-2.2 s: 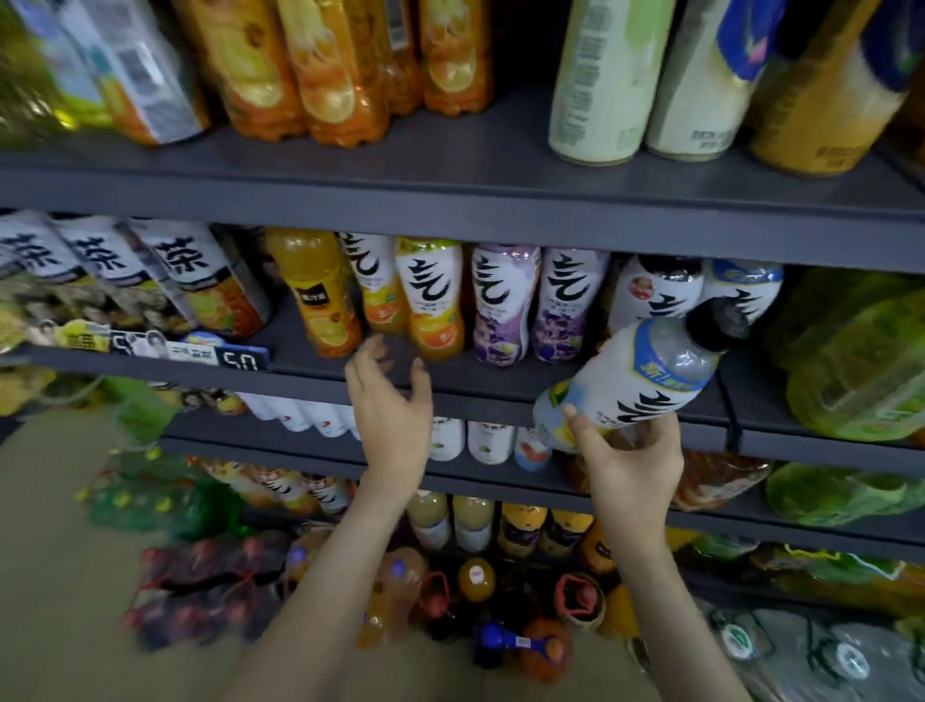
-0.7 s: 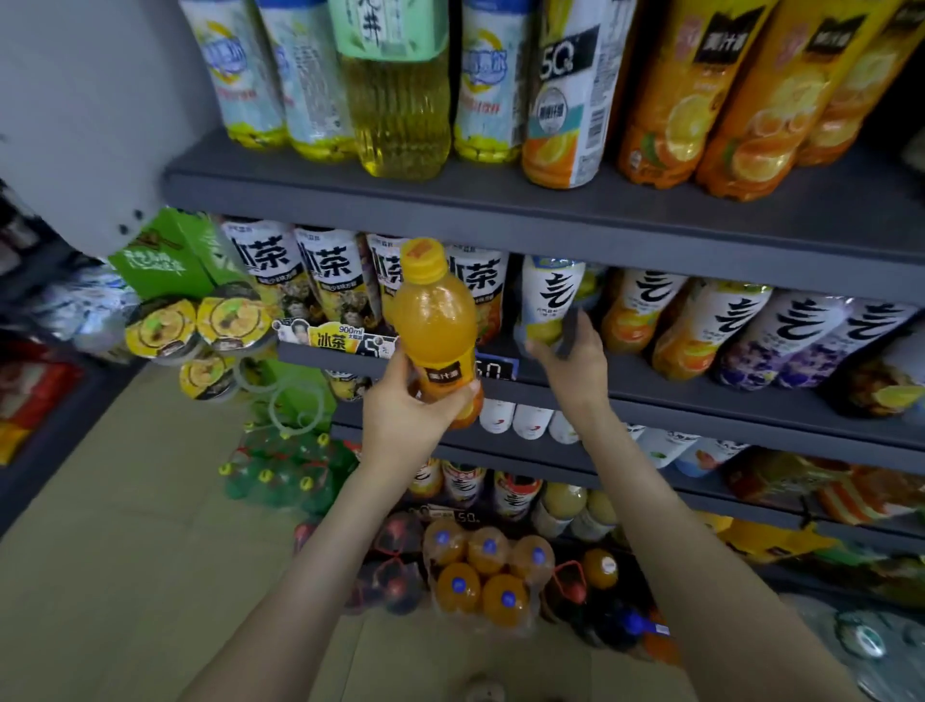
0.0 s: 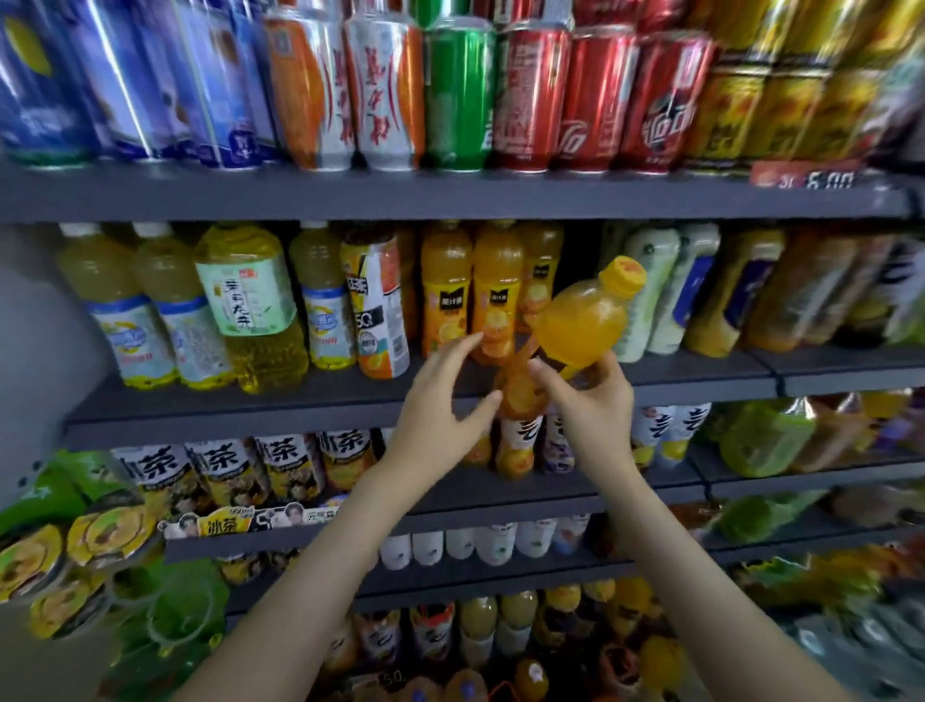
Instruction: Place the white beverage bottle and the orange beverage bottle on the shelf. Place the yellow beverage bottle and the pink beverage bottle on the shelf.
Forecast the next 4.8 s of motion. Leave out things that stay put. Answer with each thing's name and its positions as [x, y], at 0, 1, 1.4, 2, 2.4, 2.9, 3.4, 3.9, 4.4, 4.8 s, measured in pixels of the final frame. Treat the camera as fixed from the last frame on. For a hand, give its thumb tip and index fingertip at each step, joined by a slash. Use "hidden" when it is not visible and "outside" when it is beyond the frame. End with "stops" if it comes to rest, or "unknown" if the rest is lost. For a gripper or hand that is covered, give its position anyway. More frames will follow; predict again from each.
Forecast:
orange juice bottle: [571, 333] [546, 292] stops
white and blue sparkling water bottle: [685, 430] [685, 430] [681, 433] [682, 425] [686, 486] [470, 466] [448, 450] [442, 448] stops
left hand: [500, 389]/[485, 329] [579, 459]/[577, 431] [622, 479]/[611, 461] [616, 490]/[608, 478] [569, 512]/[562, 493] [387, 510]/[373, 473] [392, 491]/[385, 457] [381, 459]/[381, 437] [310, 368]/[305, 350] [287, 319]/[202, 293]
right hand: [532, 361]/[555, 342] [627, 422]/[629, 408] [673, 448]/[698, 420] [668, 444]/[689, 433] [663, 510]/[681, 492] [449, 498]/[472, 470] [428, 464]/[455, 448] [425, 469]/[441, 454] [365, 340]/[373, 339] [331, 314]/[341, 297]

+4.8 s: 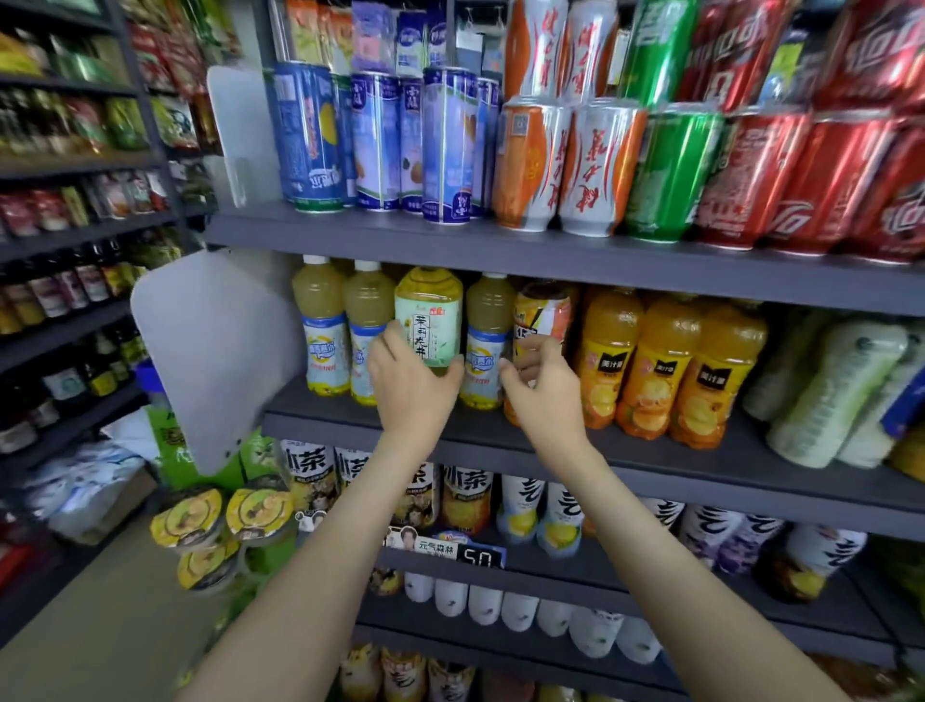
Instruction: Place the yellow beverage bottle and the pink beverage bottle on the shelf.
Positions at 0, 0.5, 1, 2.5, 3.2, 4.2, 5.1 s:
large yellow tea bottle with pale green label: [429, 321] [430, 356] [743, 566] outside outside outside outside
left hand: [459, 355]/[395, 320] [465, 400]/[400, 373] [801, 610]/[752, 535] outside outside outside outside
right hand: [503, 357]/[515, 343] [460, 405]/[495, 353] [779, 566]/[782, 530] outside outside outside outside

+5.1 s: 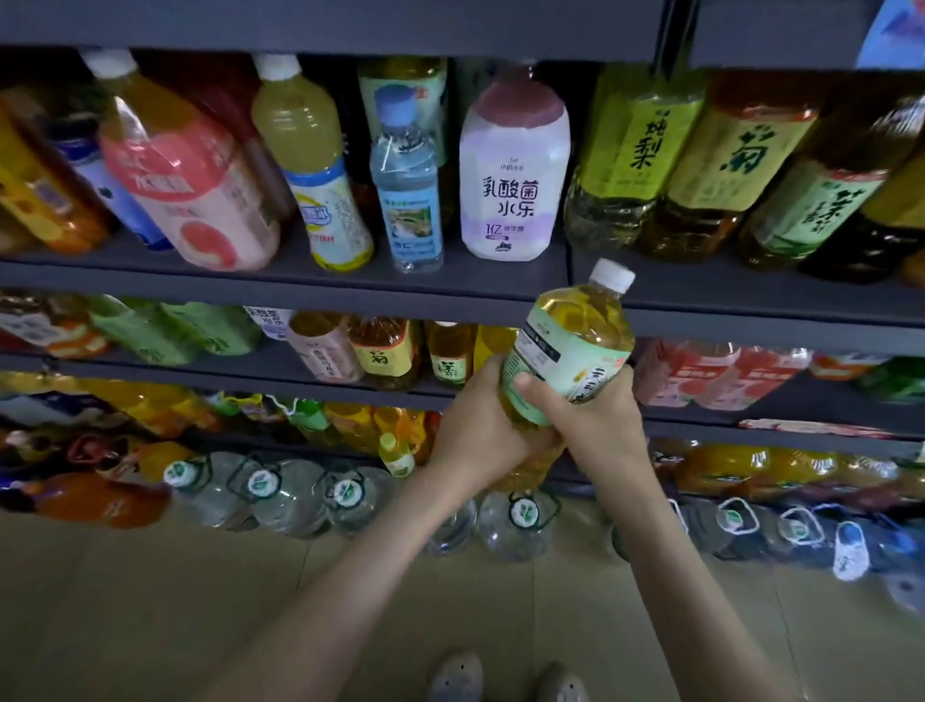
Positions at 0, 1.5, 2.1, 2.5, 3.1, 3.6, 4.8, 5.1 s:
large yellow tea bottle with pale green label: [567, 355] hidden [519, 179] [488, 168] [474, 164] [474, 164] hidden hidden
pink yogurt drink bottle: [513, 166] hidden [360, 304] [288, 323] [159, 583] outside [259, 339] [258, 340]

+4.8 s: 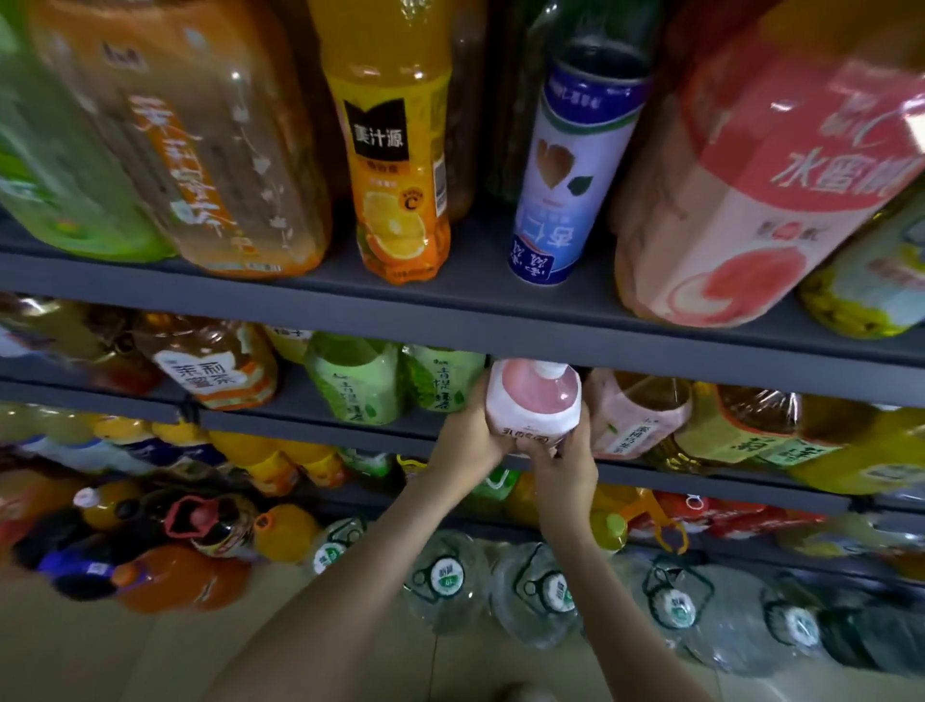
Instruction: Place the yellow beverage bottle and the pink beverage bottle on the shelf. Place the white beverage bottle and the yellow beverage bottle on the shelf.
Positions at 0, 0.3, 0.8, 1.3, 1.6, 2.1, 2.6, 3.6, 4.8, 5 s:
left hand: [527, 438]/[495, 362] [525, 431]/[489, 415] [391, 447]/[373, 428] unknown
right hand: [528, 442]/[565, 390] [546, 443]/[571, 411] [447, 466]/[459, 437] unknown

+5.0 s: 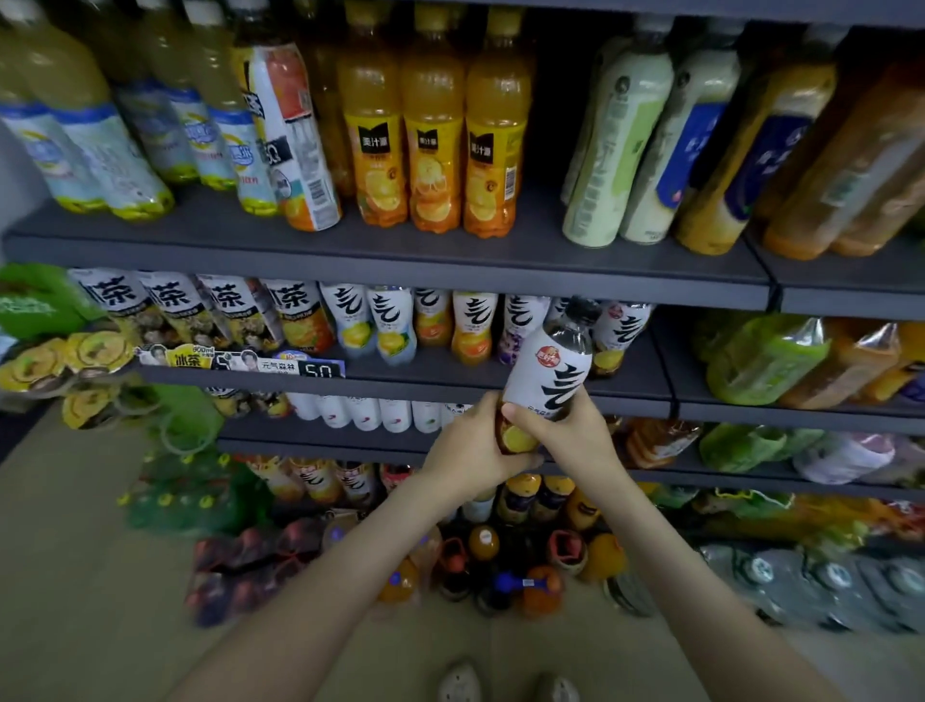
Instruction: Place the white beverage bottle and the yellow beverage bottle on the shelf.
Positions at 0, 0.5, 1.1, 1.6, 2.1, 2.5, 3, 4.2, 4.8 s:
white-labeled dark soda bottle: [548, 375] [602, 418] [722, 382] [683, 342] [654, 319] [652, 335] stops
left hand: [541, 448]/[512, 401] [595, 487]/[580, 431] [610, 371]/[584, 357] [620, 366]/[585, 349] [618, 358]/[582, 339] [568, 378]/[546, 352] [380, 257]/[359, 227] [661, 291]/[637, 263] [282, 199]/[245, 170]
right hand: [506, 405]/[534, 372] [561, 453]/[570, 424] [683, 399]/[713, 372] [657, 359]/[678, 341] [631, 344]/[658, 318] [602, 389]/[613, 370] [426, 260]/[434, 230] [733, 276]/[741, 241] [333, 200]/[339, 165]

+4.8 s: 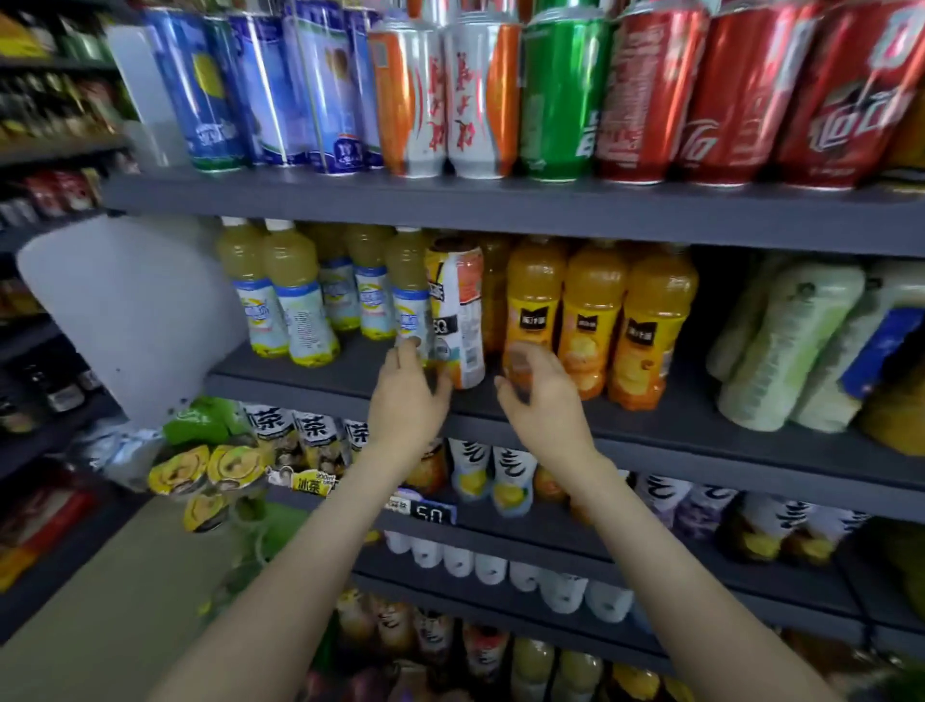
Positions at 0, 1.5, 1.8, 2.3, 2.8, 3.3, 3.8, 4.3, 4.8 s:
iced tea bottle with yellow, orange and white label: [457, 311] outside outside outside hidden hidden outside outside outside
left hand: [445, 367]/[416, 340] outside outside outside outside outside outside outside outside
right hand: [498, 376]/[505, 344] outside outside outside unknown

